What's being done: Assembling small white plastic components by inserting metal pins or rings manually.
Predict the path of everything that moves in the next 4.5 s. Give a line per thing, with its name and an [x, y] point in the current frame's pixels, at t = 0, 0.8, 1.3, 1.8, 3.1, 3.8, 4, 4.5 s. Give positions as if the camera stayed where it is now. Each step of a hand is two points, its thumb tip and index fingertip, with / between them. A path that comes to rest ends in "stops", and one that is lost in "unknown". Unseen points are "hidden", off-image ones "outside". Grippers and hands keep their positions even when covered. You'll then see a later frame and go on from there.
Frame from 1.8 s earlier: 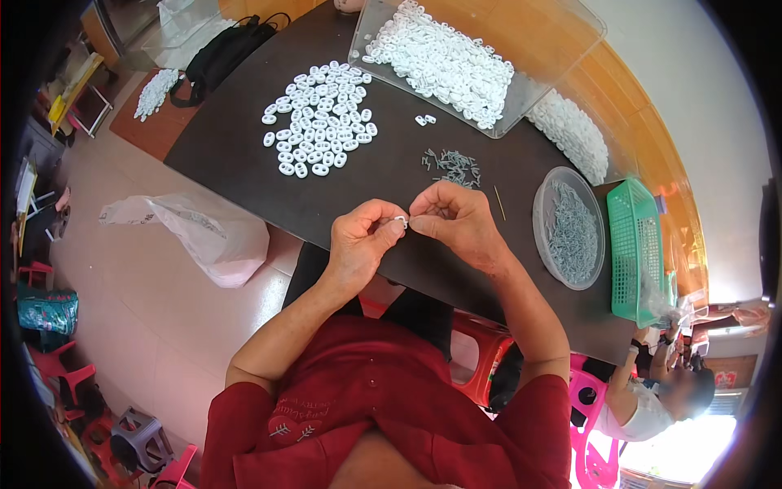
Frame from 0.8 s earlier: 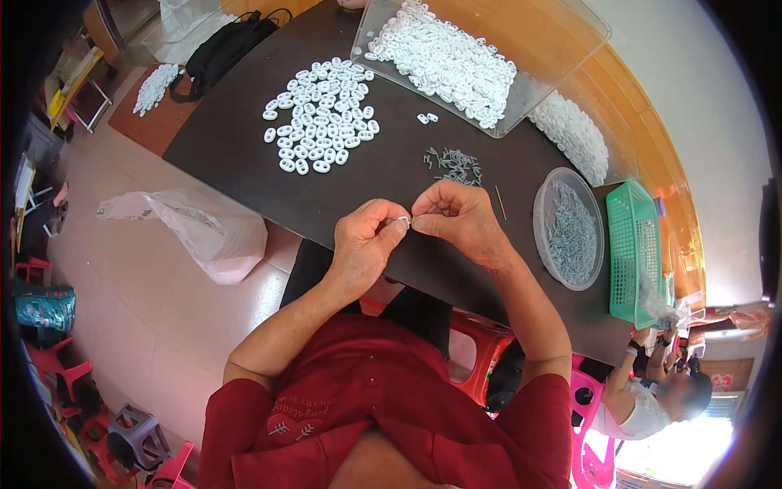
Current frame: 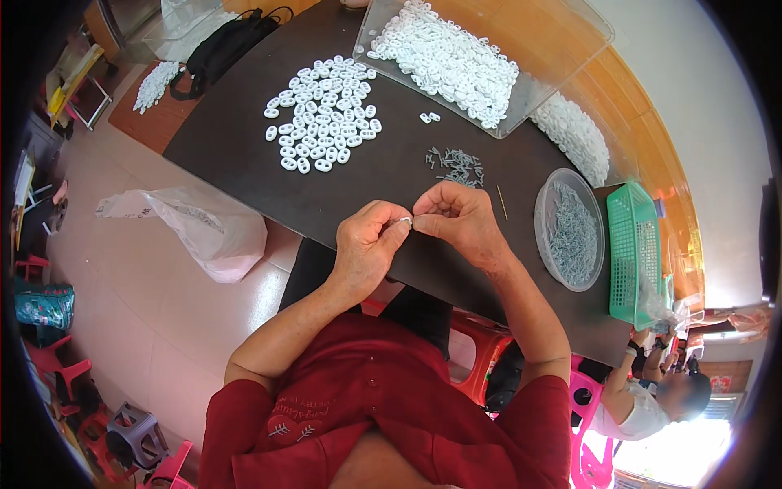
small white plastic insert: [406, 220] [399, 213] [398, 210] [391, 206] [382, 203] [386, 206] [392, 211] [393, 214]
white oval two-hole plastic shell: [368, 134] [368, 134] [368, 134] [368, 134] [373, 154] [406, 185] [406, 197] [403, 201]
small grey metal pin: [412, 220] hidden hidden hidden [392, 200] [393, 200] [397, 204] [398, 208]
left hand: [404, 225]/[407, 221] [401, 217]/[403, 216] [396, 211]/[403, 207] [393, 209]/[397, 206] [379, 205]/[386, 196] [383, 208]/[389, 197] [391, 213]/[394, 201] [393, 217]/[395, 206]
right hand: [416, 223]/[417, 212] [409, 213]/[409, 203] [411, 210]/[408, 205] [405, 206]/[403, 207] [381, 154]/[380, 147] [414, 185]/[410, 175] [416, 191]/[411, 183] [412, 196]/[407, 189]

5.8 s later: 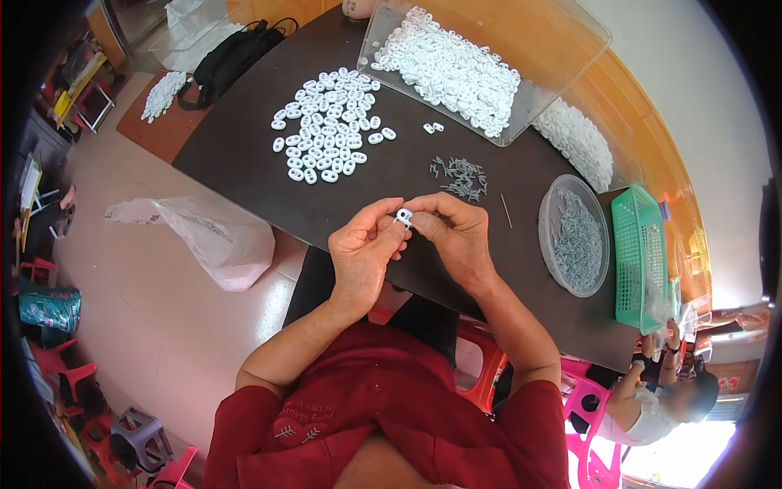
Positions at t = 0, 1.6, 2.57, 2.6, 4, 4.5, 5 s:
small white plastic insert: [402, 222] [409, 236] [402, 242] [401, 242] [392, 246] [395, 252] [391, 253]
white oval two-hole plastic shell: [404, 215] [411, 226] [404, 232] [404, 232] [390, 237] [394, 246] [390, 246]
left hand: [400, 225]/[401, 201] [402, 233]/[408, 212] [396, 241]/[403, 219] [395, 242]/[403, 219] [381, 241]/[389, 225] [386, 251]/[394, 234] [384, 249]/[391, 237]
right hand: [416, 217]/[407, 208] [414, 242]/[415, 218] [407, 246]/[409, 225] [407, 247]/[409, 226] [392, 249]/[398, 228] [390, 252]/[404, 235] [385, 254]/[399, 236]

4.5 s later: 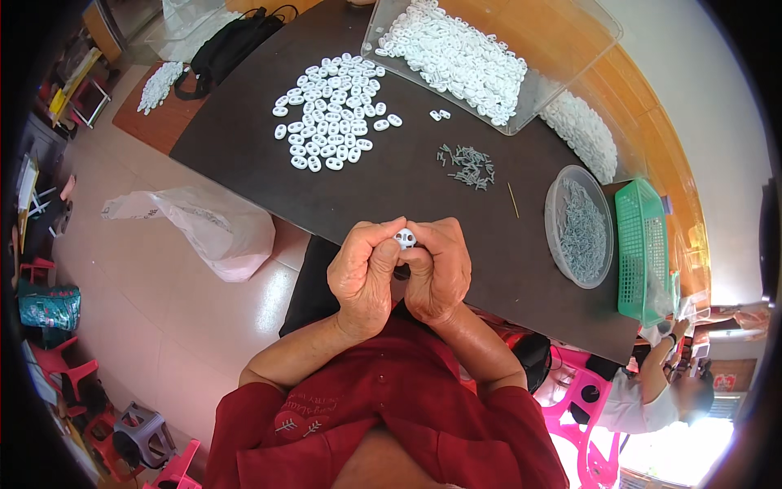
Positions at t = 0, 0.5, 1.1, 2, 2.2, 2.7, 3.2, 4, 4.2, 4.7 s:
small white plastic insert: [435, 115] [435, 115] [435, 115] [435, 115] [435, 115] [434, 114] [423, 135] [421, 150] [419, 155] [412, 163]
left hand: [396, 242]/[403, 224] [393, 240]/[400, 228] [393, 226]/[405, 212] [413, 205]/[417, 193] [418, 203]/[422, 193] [414, 179]/[416, 174] [407, 169]/[406, 159] [419, 155]/[423, 152] [413, 158]/[417, 157] [406, 165]/[411, 167]
right hand: [399, 243]/[414, 225] [393, 245]/[409, 227] [405, 231]/[416, 216] [563, 114]/[564, 105] [489, 146]/[488, 139] [439, 119]/[437, 116] [425, 142]/[428, 135] [425, 162]/[422, 158] [440, 155]/[440, 150] [451, 162]/[448, 162]

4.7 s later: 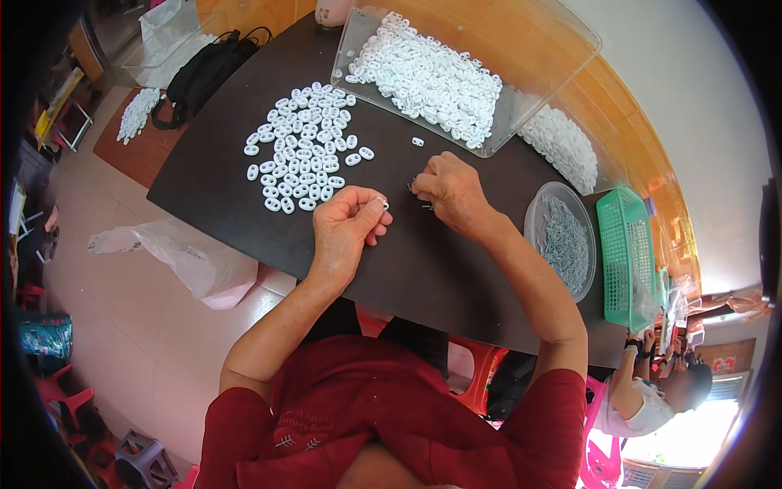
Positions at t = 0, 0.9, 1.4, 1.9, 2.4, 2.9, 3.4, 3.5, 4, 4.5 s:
small white plastic insert: [384, 203] [385, 206] [383, 220] [380, 226] [380, 224] [378, 220] [377, 220] [376, 221] [375, 220] [368, 216]
small grey metal pin: hidden [407, 192] [392, 217] [390, 223] [386, 221] [386, 219] hidden hidden hidden hidden
left hand: [380, 200]/[385, 201] [380, 203]/[385, 204] [382, 217]/[388, 213] [383, 223]/[388, 222] [380, 223]/[380, 220] [382, 221]/[385, 218] [378, 219]/[383, 214] stops
right hand: [426, 191]/[423, 191] [413, 200]/[416, 188] [402, 219]/[405, 204] [399, 225]/[400, 212] [390, 223]/[393, 212] [393, 216]/[393, 208] [392, 218]/[389, 218] [391, 218]/[388, 219] [390, 219]/[390, 219] [388, 212]/[388, 213]

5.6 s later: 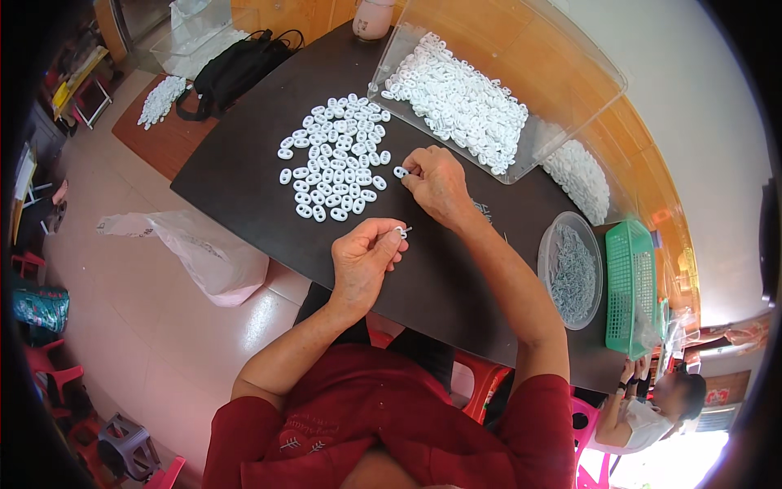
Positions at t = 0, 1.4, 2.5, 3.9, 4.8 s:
small white plastic insert: [401, 232] [406, 238] [420, 254] [420, 255] [434, 261]
white oval two-hole plastic shell: [401, 172] [430, 229] [436, 240] [428, 250] [439, 254]
small grey metal pin: [409, 229] [412, 234] [424, 247] hidden hidden
left hand: [398, 232]/[404, 227] [402, 234]/[408, 232] [418, 253]/[420, 244] [419, 258]/[422, 237] [425, 255]/[433, 241]
right hand: [408, 177]/[410, 167] [431, 228]/[431, 220] [446, 237]/[442, 229] [436, 252]/[434, 241] [436, 267]/[444, 247]

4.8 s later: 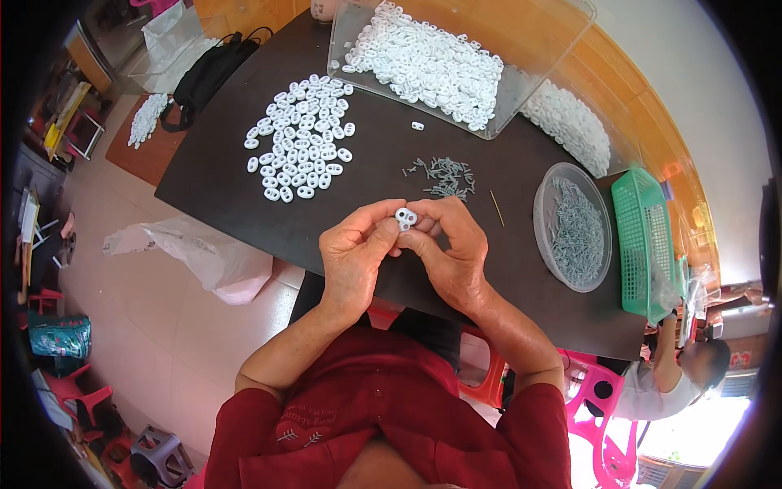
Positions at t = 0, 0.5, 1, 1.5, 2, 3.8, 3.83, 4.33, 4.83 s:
white oval two-hole plastic shell: [406, 216] [403, 216] [406, 216] [402, 226] [401, 222] [426, 220] [436, 215] hidden hidden
left hand: [393, 220]/[402, 205] [393, 220]/[402, 205] [396, 224]/[404, 201] [393, 229]/[400, 213] [389, 225]/[397, 206] [402, 229]/[404, 201] [403, 229]/[405, 201] [379, 176]/[385, 168] [416, 124]/[419, 124]
right hand: [410, 232]/[413, 209] [408, 233]/[413, 207] [407, 231]/[414, 206] [403, 236]/[411, 214] [399, 235]/[409, 211] [443, 223]/[443, 212] [451, 220]/[452, 209] [595, 96]/[597, 92] [498, 151]/[497, 142]

